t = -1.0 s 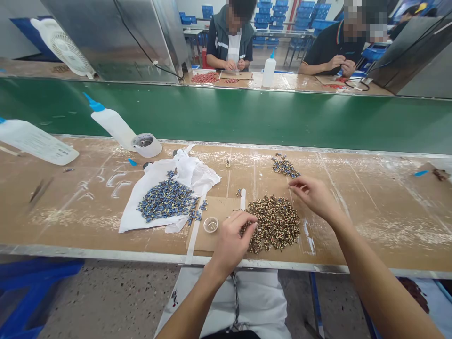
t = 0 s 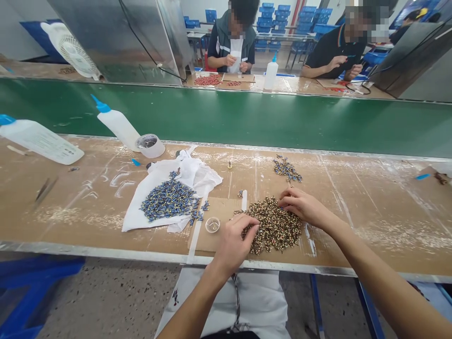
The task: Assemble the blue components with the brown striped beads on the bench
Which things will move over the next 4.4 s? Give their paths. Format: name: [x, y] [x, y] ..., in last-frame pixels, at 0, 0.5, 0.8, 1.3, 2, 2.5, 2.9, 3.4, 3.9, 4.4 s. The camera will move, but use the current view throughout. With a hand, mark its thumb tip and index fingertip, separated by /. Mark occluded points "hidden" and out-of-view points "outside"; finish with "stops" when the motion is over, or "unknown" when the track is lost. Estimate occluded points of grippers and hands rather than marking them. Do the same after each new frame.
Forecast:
assembled blue and brown piece: hidden hidden hidden [283, 217] [284, 209] [289, 198] hidden hidden hidden hidden
left hand: [256, 226]/[261, 229] [257, 226]/[261, 230] [256, 224]/[261, 229] [264, 222]/[270, 221] [260, 223]/[265, 225] [255, 227]/[259, 230] [259, 229]/[263, 232] [258, 231]/[262, 234] [260, 236]/[264, 239] [251, 242]/[256, 246]
right hand: [286, 206]/[280, 209] [287, 211]/[283, 215] [288, 209]/[284, 211] [282, 217]/[285, 226] [287, 213]/[289, 220] [290, 197]/[289, 199] [287, 215]/[289, 221] [287, 213]/[288, 218] [288, 215]/[282, 216] [288, 211]/[281, 207]

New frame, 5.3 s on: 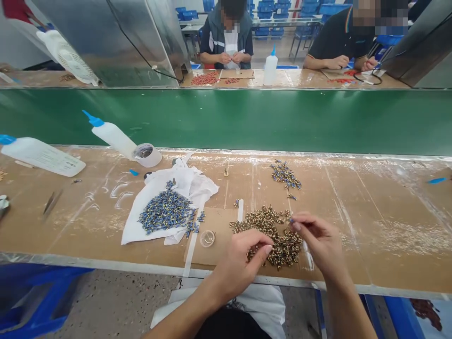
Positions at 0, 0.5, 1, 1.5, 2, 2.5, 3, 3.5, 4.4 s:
assembled blue and brown piece: [237, 203] [237, 203] [237, 203] [237, 203] [235, 208] [240, 223] [226, 208] [215, 195] [209, 239]
left hand: [270, 245]/[274, 251] [175, 242]/[179, 239] [197, 228]/[204, 221] [193, 222]/[197, 221] [188, 203]/[192, 201] [191, 218]/[193, 211] [176, 222]/[182, 220] [163, 233]/[168, 231] [195, 241]/[198, 241]
right hand: [293, 220]/[292, 215] [313, 209]/[315, 202] unknown

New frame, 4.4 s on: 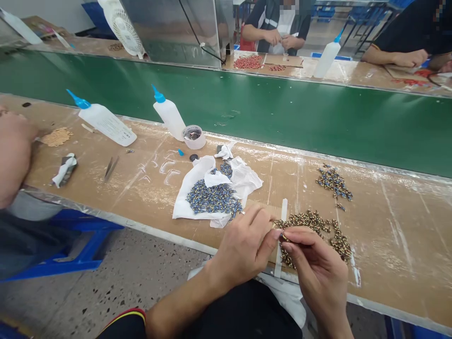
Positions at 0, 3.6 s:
left hand: [277, 232]/[276, 232] [205, 205]/[207, 201]

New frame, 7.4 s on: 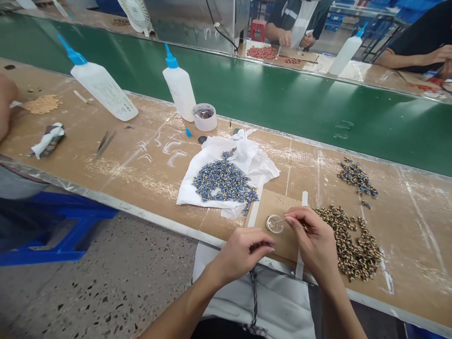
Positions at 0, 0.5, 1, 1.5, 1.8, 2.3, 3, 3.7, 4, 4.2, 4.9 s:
thin wooden glue stick: [280, 220] [287, 229] [280, 241] [280, 241] [279, 241] [285, 232] [272, 218] stops
small blue component: [273, 247] [275, 244] [275, 245] [274, 244] [274, 243] [274, 245] [273, 247] [294, 152] [296, 169] [293, 172] [298, 178]
brown striped bead: hidden hidden hidden hidden hidden hidden hidden hidden [329, 174] [315, 165] [304, 176]
left hand: [272, 249]/[276, 249] [275, 247]/[278, 247] [276, 247]/[279, 246] [276, 248]/[280, 247] [276, 248]/[279, 248] [274, 247]/[277, 247] [271, 249]/[277, 251] [291, 156]/[297, 154] [293, 169]/[301, 170] [292, 173]/[294, 176] [296, 179]/[297, 184]
right hand: [290, 218]/[287, 222] [303, 227]/[299, 226] [293, 241]/[290, 239] [289, 242]/[286, 242] [289, 244]/[286, 245] [297, 235]/[294, 233] [341, 204]/[335, 202] [332, 193]/[323, 193] [334, 176]/[326, 176] [320, 169]/[313, 167] [307, 177]/[304, 178]

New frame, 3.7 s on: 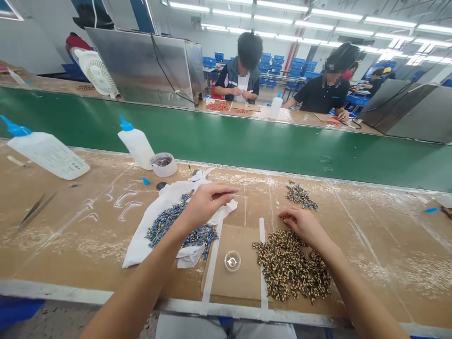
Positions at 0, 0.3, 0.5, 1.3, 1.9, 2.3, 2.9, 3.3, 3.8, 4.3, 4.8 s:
small blue component: [236, 193] [245, 205] [243, 208] [249, 213] [248, 214] [247, 218] [247, 217] [248, 217] [249, 214] [248, 214] [248, 220]
brown striped bead: hidden [277, 202] [258, 199] [253, 210] [251, 212] [250, 216] [250, 216] [251, 216] [253, 214] [251, 214] [251, 220]
left hand: [233, 197]/[240, 194] [242, 206]/[250, 205] [242, 210]/[246, 212] [247, 214]/[249, 218] [246, 215]/[247, 221] [245, 218]/[245, 225] [244, 218]/[244, 224] [248, 218]/[245, 224] [249, 217]/[249, 225] [247, 215]/[244, 225] [243, 221]/[243, 230]
right hand: [286, 218]/[280, 219] [280, 204]/[276, 205] [261, 202]/[258, 200] [254, 211]/[254, 212] [251, 215]/[253, 217] [250, 219]/[254, 223] [249, 218]/[252, 222] [252, 219]/[248, 212] [252, 218]/[249, 216] [253, 215]/[253, 217] [251, 222]/[254, 227]

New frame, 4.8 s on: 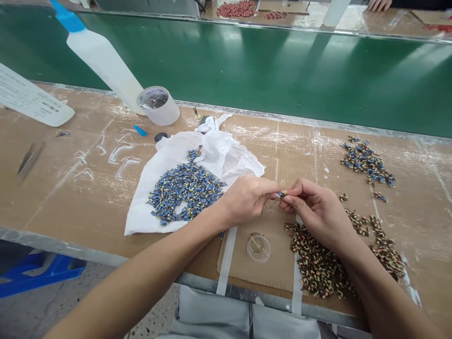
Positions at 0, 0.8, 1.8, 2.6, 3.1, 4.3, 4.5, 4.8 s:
small blue component: hidden hidden hidden [221, 160] [261, 187] [272, 193] stops
left hand: [272, 194]/[270, 206] [269, 200]/[267, 208] [219, 187]/[218, 190] [226, 164]/[224, 168] [268, 192]/[271, 186] [273, 197]/[277, 197] stops
right hand: [285, 198]/[288, 204] [284, 201]/[288, 209] [365, 166]/[367, 166] [348, 167]/[341, 164] [258, 241]/[255, 241] [257, 244]/[255, 248] [259, 251]/[259, 262] [265, 242]/[266, 250]

